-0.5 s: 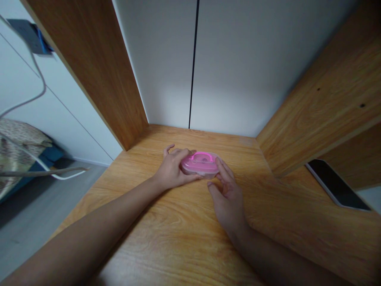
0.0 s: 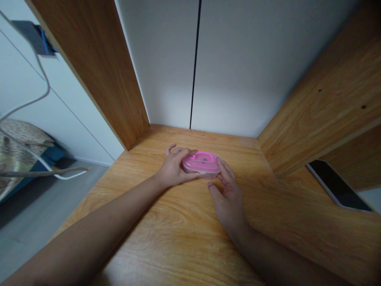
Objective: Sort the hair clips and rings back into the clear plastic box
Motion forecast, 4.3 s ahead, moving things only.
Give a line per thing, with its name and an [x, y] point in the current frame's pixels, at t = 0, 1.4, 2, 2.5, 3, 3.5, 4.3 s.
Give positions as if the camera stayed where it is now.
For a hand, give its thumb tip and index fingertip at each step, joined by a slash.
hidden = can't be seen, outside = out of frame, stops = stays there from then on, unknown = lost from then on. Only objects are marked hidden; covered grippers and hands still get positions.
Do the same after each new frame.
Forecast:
left hand: [203, 177]/[197, 155] [199, 179]/[193, 148] [196, 176]/[194, 150] [192, 173]/[194, 150] stops
right hand: [212, 183]/[216, 158] [200, 178]/[211, 163] [199, 169]/[200, 165] [195, 165]/[199, 156] stops

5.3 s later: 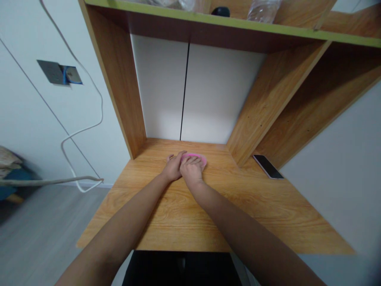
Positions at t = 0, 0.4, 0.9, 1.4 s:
clear plastic box with pink lid: [194, 161] [194, 161] [193, 160] [226, 154]
right hand: [188, 163]/[190, 157] [188, 163]/[190, 157] [192, 164]/[189, 155] [224, 155]/[227, 151]

